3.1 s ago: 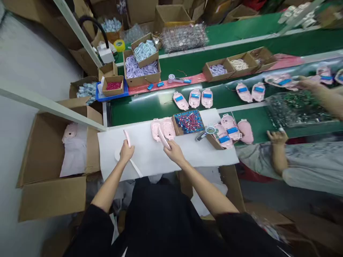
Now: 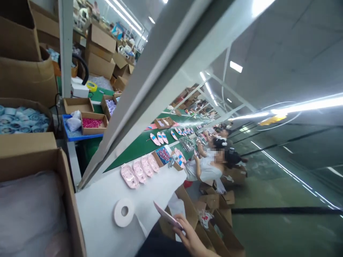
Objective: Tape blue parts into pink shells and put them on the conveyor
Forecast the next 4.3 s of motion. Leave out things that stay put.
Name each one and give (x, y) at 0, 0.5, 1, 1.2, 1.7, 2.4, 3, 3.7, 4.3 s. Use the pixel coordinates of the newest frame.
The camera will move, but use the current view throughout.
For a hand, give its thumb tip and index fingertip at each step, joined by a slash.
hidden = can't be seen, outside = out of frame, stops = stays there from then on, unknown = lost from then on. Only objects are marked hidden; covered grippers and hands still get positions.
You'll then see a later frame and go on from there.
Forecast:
pink plastic shell: hidden hidden hidden (211, 200) (220, 206) (228, 205) (226, 194) (224, 196) (222, 191)
pink plastic shell: (168, 216) (172, 208) (210, 188) (221, 189) (234, 192) (232, 191) (241, 184) (245, 179) (245, 177)
right hand: (175, 229)/(171, 228) (181, 212)/(179, 208) (222, 197)/(209, 197) (235, 208)/(222, 203) (251, 212)/(233, 200) (247, 210)/(231, 198) (257, 203)/(235, 189) (259, 200)/(238, 184) (258, 200)/(242, 187)

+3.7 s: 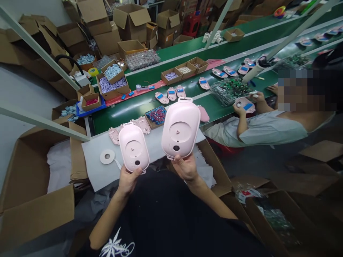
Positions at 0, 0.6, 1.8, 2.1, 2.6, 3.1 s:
pink plastic shell: (181, 129) (185, 125) (169, 126) (171, 126) (169, 127) (168, 130)
left hand: (141, 167)/(135, 157) (145, 162)/(140, 152) (144, 166)/(138, 155) (145, 166)/(138, 155) (145, 166)/(141, 157) (146, 169)/(142, 161)
right hand: (176, 155)/(177, 138) (176, 156)/(180, 141) (178, 151)/(189, 137) (179, 150)/(188, 136) (178, 152)/(188, 138) (178, 152)/(188, 140)

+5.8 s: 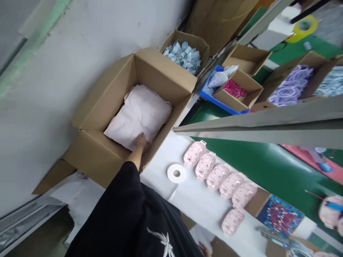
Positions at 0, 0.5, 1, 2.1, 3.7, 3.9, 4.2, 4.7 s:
white wrapping sheet: (138, 116) (141, 120) (152, 161) hidden (77, 193) (77, 193) hidden hidden
pink plastic shell: hidden (140, 136) (130, 170) hidden (126, 185) (143, 186) (182, 217) (200, 204)
pink plastic shell: hidden hidden hidden (195, 212) (144, 144) (190, 185) (218, 221) (223, 212)
left hand: (151, 141)/(144, 134) (144, 139)/(139, 137) (131, 183)/(128, 160) unknown

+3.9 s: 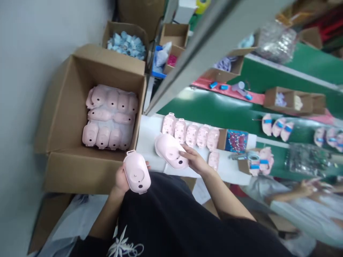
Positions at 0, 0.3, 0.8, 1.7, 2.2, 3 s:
pink plastic shell: (137, 172) (173, 177) (189, 164) (188, 158) stops
pink plastic shell: (171, 151) (203, 168) (207, 161) (203, 159) stops
left hand: (125, 162)/(140, 156) (166, 161)/(177, 161) (196, 161)/(188, 156) (185, 161)/(186, 152) (185, 160)/(187, 153) (187, 160)/(189, 153)
right hand: (180, 153)/(175, 148) (209, 173)/(205, 168) (207, 171)/(205, 163) (199, 166)/(198, 158) (208, 172)/(206, 163) (215, 172)/(216, 169)

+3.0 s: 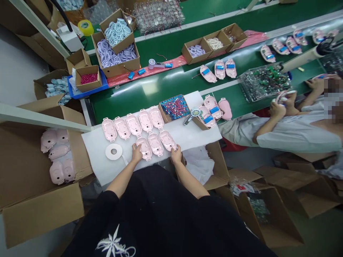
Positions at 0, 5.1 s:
pink plastic shell: (69, 170) (37, 215)
left hand: (141, 152)/(142, 145) (12, 243)/(29, 227)

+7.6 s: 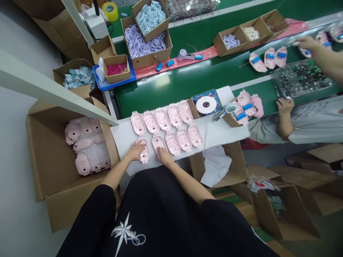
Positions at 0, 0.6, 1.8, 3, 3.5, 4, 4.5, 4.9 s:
pink plastic shell: (83, 164) (83, 164) (83, 164) (83, 165) (78, 161) (91, 194) (133, 186) (182, 183)
pink plastic shell: (99, 138) (99, 138) (99, 138) (99, 138) (101, 142) (98, 147) (180, 161) (240, 194)
left hand: (140, 155)/(146, 150) (136, 156)/(143, 150) (145, 155)/(148, 149) (91, 162)/(79, 164) (77, 166)/(74, 164) (80, 195)/(90, 190) (120, 183)/(128, 178) (173, 175)/(174, 171)
right hand: (159, 154)/(158, 149) (158, 151)/(154, 147) (157, 153)/(161, 154) (155, 166)/(160, 171) (102, 146)/(100, 140) (97, 145)/(99, 142) (171, 161)/(170, 158) (224, 181)/(220, 177)

